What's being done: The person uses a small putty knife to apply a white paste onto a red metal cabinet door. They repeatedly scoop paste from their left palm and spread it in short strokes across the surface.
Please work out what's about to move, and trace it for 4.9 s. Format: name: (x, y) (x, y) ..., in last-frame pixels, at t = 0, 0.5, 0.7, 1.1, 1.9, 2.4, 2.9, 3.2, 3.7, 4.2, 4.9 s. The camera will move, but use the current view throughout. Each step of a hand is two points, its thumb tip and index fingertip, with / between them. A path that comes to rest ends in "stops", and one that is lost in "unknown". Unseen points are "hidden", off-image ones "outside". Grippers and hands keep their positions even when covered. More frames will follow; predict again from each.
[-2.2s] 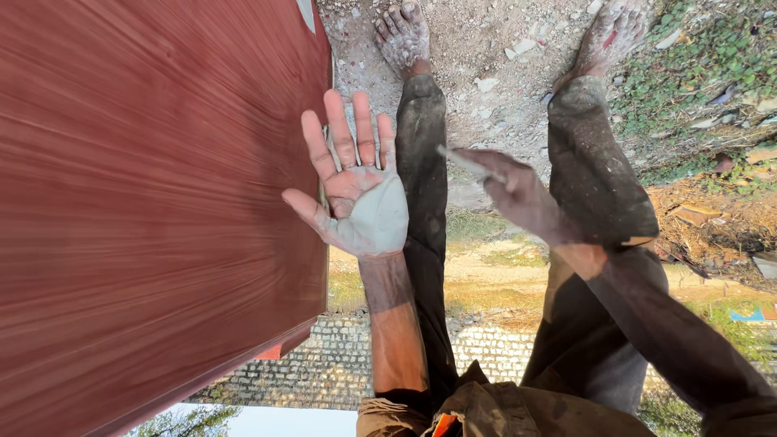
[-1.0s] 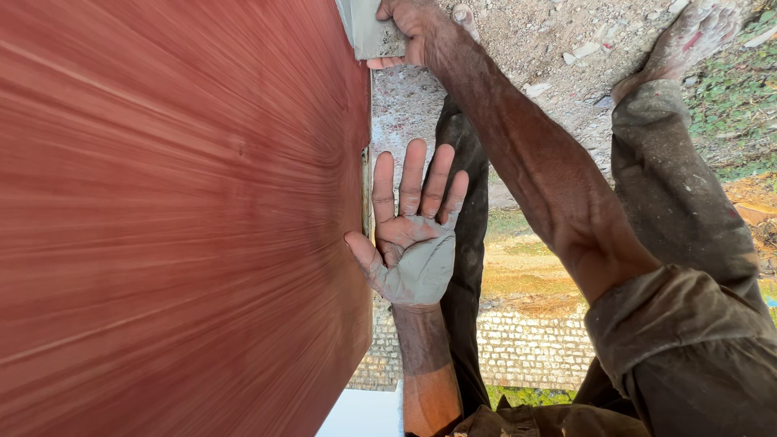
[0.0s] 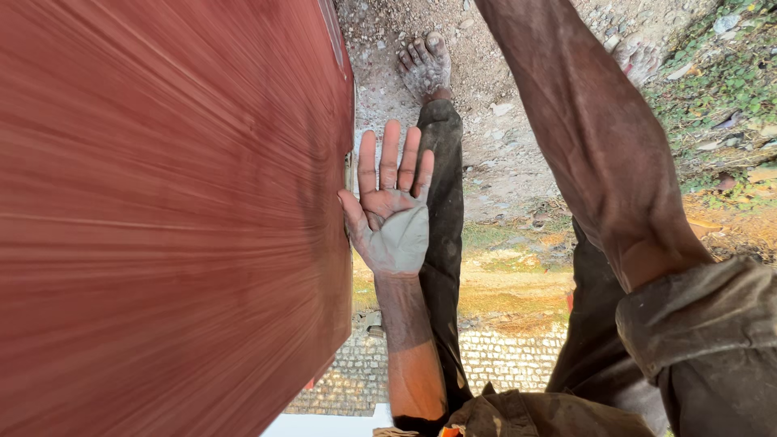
small flat putty knife: (421, 178) (462, 268) (504, 261) (526, 191) (370, 56) (365, 49) (442, 40) (513, 32) (583, 199) (646, 320) (542, 330)
left hand: (336, 193)/(369, 136) (362, 206)/(393, 159) (358, 220)/(391, 161) (372, 218)/(410, 149) (340, 223)/(393, 152) (334, 223)/(387, 151) (332, 221)/(381, 144) (348, 207)/(380, 139) (477, 228)/(527, 141) (584, 377)/(574, 220) (399, 260)/(432, 188)
right hand: outside (476, 278)/(462, 259) (517, 269)/(490, 249) (537, 201)/(529, 175) (366, 48)/(376, 34) (354, 34)/(356, 25) (378, 6)/(365, 22) (514, 33)/(508, 43) (586, 218)/(576, 193) (655, 333)/(613, 305) (550, 339)/(547, 335)

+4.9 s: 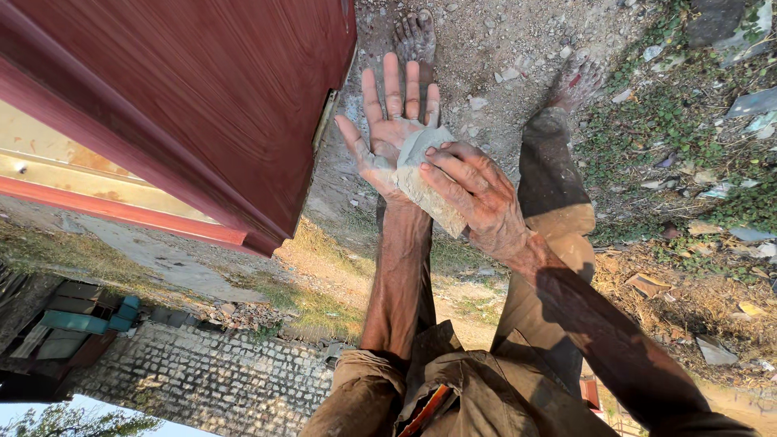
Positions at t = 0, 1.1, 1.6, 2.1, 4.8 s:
small flat putty knife: (430, 180) hidden hidden outside hidden
left hand: (333, 119)/(369, 65) (370, 142)/(393, 127) (360, 145)/(389, 130) (353, 161)/(382, 147) (318, 171)/(349, 148)

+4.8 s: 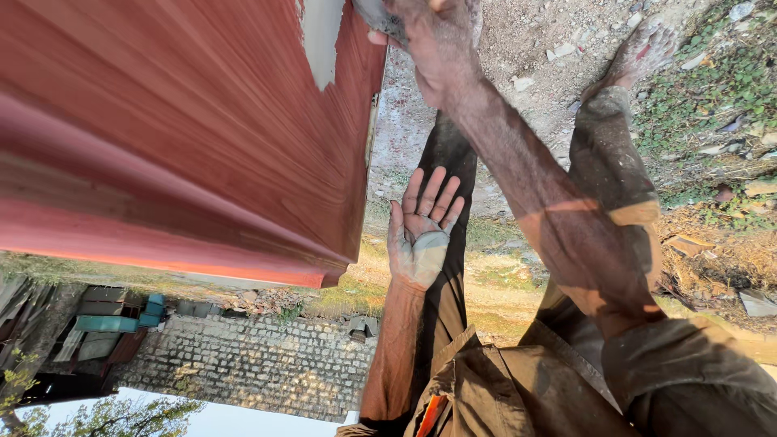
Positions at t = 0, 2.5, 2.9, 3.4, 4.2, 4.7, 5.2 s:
small flat putty knife: hidden outside (416, 164) (592, 287) outside outside (706, 247)
left hand: (391, 203)/(420, 173) (386, 200)/(428, 162) (365, 208)/(397, 169) (397, 277)/(456, 149) outside (689, 180)/(738, 46) (571, 121)/outside

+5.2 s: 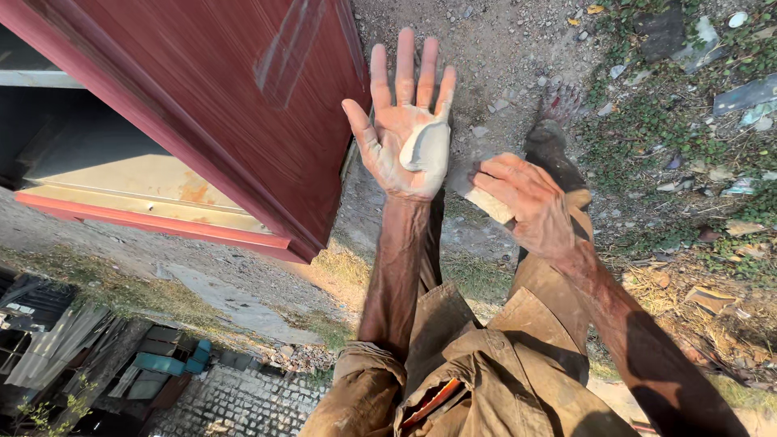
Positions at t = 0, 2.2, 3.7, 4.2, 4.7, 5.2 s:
small flat putty knife: (483, 197) (356, 7) hidden hidden (354, 8) (396, 111)
left hand: (347, 108)/(384, 53) (353, 107)/(379, 89) (341, 99)/(366, 72) (322, 101)/(352, 75) (315, 103)/(344, 77) (340, 108)/(360, 85)
right hand: (490, 205)/(478, 177) (353, 9)/outside unknown

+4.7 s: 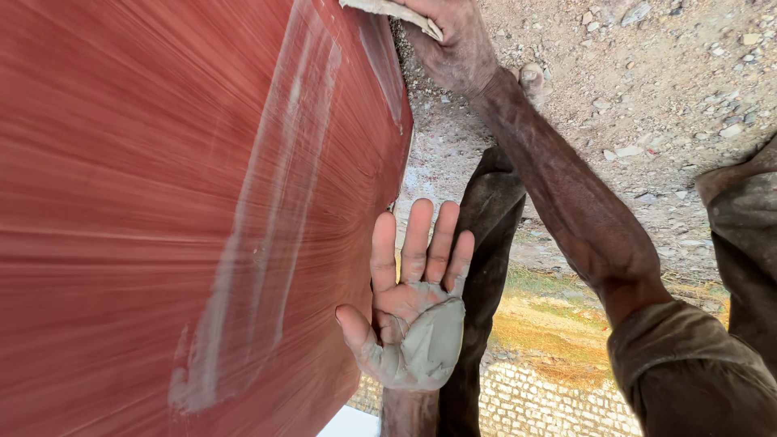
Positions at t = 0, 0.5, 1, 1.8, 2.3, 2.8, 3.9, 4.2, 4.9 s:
small flat putty knife: (391, 12) (501, 310) (636, 367) (467, 34) (425, 1) outside hidden hidden hidden
left hand: (334, 313)/(387, 218) (375, 247)/(410, 192) (374, 256)/(424, 201) (362, 267)/(418, 198) (361, 267)/(424, 194) (355, 256)/(397, 185) unknown
right hand: (402, 23)/outside (501, 312)/(487, 300) (614, 375)/(590, 351) (454, 37)/(451, 28) outside outside unknown

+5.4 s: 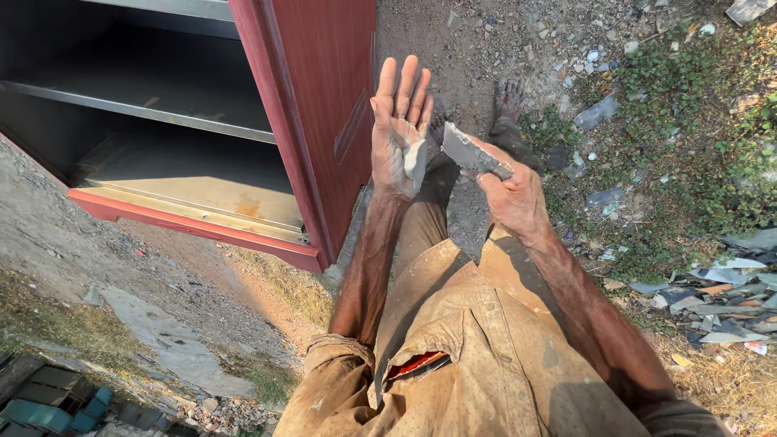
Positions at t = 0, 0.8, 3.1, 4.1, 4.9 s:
small flat putty knife: (474, 154) (399, 66) hidden (489, 184) outside
left hand: (370, 103)/(391, 61) (367, 170)/(385, 162) (365, 170)/(387, 164) (303, 81)/(358, 4) outside
right hand: (476, 181)/(459, 143) (403, 60)/(397, 49) unknown

